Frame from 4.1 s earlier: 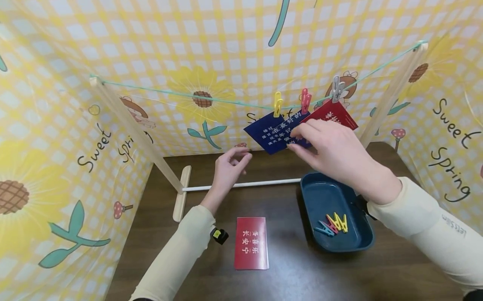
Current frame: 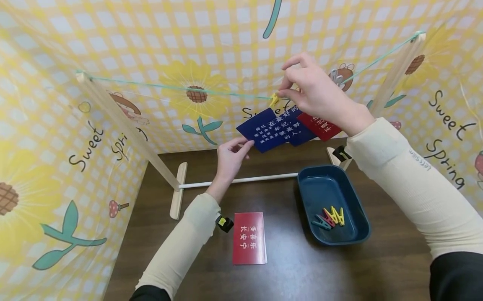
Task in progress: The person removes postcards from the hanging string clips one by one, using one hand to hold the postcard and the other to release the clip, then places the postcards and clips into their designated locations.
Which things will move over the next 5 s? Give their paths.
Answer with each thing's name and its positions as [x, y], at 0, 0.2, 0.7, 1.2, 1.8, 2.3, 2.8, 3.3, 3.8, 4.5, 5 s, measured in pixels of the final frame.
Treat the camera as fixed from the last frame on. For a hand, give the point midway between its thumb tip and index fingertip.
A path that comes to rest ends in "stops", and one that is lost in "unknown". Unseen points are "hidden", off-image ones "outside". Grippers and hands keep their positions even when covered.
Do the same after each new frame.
blue postcard with small white text: [261, 130] [260, 130] [259, 130] [258, 131] [257, 132] [255, 135] [253, 139] [252, 142] [252, 145] [255, 152] [257, 159]
yellow clothespin: [274, 100] [274, 99] [274, 94] [274, 91] [276, 94] [281, 103] [285, 115] [288, 127] [291, 136] [297, 144] [299, 150]
left hand: [245, 142] [245, 142] [244, 143] [243, 143] [239, 145] [237, 147] [235, 150] [233, 155] [233, 157] [236, 162] [236, 167]
right hand: [274, 94] [275, 92] [274, 89] [274, 85] [278, 91] [282, 102] [283, 113] [286, 126] [289, 136] [293, 145] [295, 151]

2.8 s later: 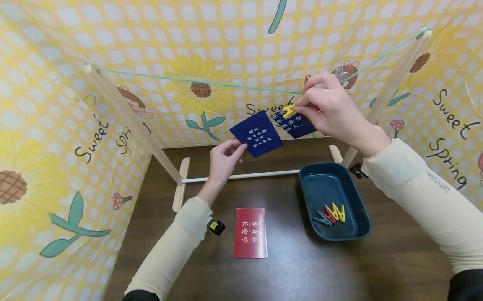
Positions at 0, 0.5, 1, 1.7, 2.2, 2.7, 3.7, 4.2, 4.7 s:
blue postcard with small white text: [256, 135] [255, 138] [255, 141] [259, 148] [260, 155] [258, 160] [265, 177] [263, 184] [260, 193]
yellow clothespin: [289, 110] [292, 123] [295, 132] [300, 140] [303, 146] [305, 151] [309, 161] [311, 170] [312, 179]
left hand: [238, 146] [236, 150] [236, 153] [239, 158] [239, 163] [238, 169] [243, 184] [241, 190] [238, 197]
right hand: [288, 109] [289, 122] [292, 132] [296, 141] [299, 147] [301, 152] [302, 162] [304, 169] [302, 178]

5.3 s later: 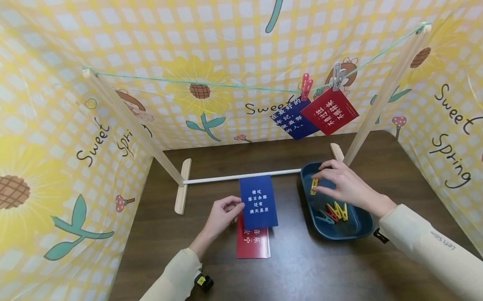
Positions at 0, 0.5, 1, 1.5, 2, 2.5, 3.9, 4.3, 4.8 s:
blue postcard with small white text: [258, 201] [258, 207] [256, 216] [255, 221] [253, 224] [252, 226] stops
yellow clothespin: [314, 186] [316, 196] [320, 202] [321, 206] [323, 205] [323, 199] [319, 198] stops
left hand: [237, 203] [236, 208] [236, 216] [235, 220] [233, 222] stops
right hand: [306, 185] [306, 193] [309, 200] [310, 204] [312, 202] [312, 195] [303, 191] stops

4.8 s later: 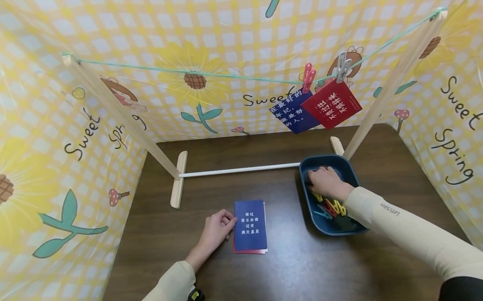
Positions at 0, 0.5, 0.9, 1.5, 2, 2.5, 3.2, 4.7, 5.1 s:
left hand: [228, 219] [228, 219] [228, 219] [226, 218] [229, 211] [235, 204] [240, 185] [259, 148] [262, 136]
right hand: [299, 183] [299, 182] [298, 183] [303, 182] [306, 183] [301, 186] [301, 183] [295, 139] [295, 123]

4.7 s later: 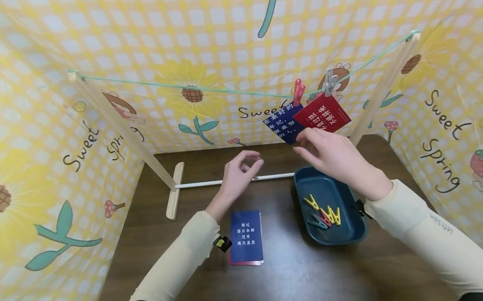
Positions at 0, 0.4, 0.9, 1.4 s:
left hand: [254, 158] [257, 146] [260, 134] [264, 131]
right hand: [288, 148] [287, 133] [290, 97] [291, 81]

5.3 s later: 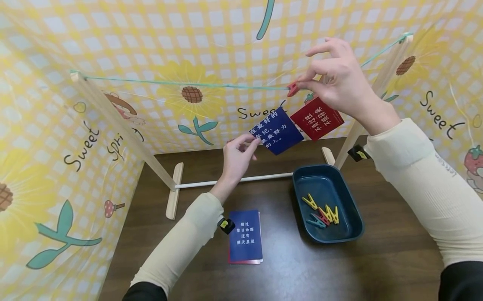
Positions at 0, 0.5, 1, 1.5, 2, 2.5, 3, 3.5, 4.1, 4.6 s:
blue postcard with large white text: [277, 131] [272, 132] [267, 135] [267, 138] [266, 142] [265, 145] [266, 149] [268, 155] [268, 166] [267, 175]
red clothespin: [294, 89] [295, 89] [300, 100] [301, 111] [302, 119] [305, 126] [309, 135] [310, 145] [310, 151] [306, 160]
left hand: [252, 140] [247, 142] [243, 145] [243, 147] [242, 150] [240, 153] [241, 156] [243, 161] [244, 169] [243, 176]
right hand: [294, 85] [296, 87] [299, 98] [299, 109] [300, 117] [302, 125] [305, 136] [306, 146] [305, 152] [301, 159]

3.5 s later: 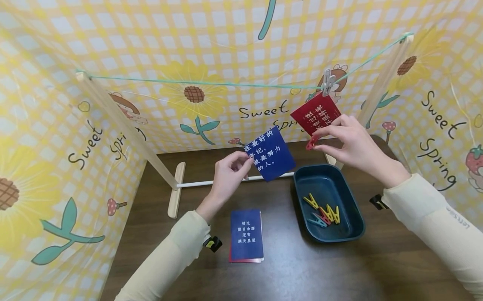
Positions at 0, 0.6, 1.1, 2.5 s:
blue postcard with large white text: [269, 154] [269, 165] [268, 174] [260, 196]
red clothespin: [311, 144] [311, 150] [307, 159] [297, 183]
left hand: [245, 160] [245, 168] [244, 175] [236, 191]
right hand: [307, 145] [306, 151] [302, 159] [291, 182]

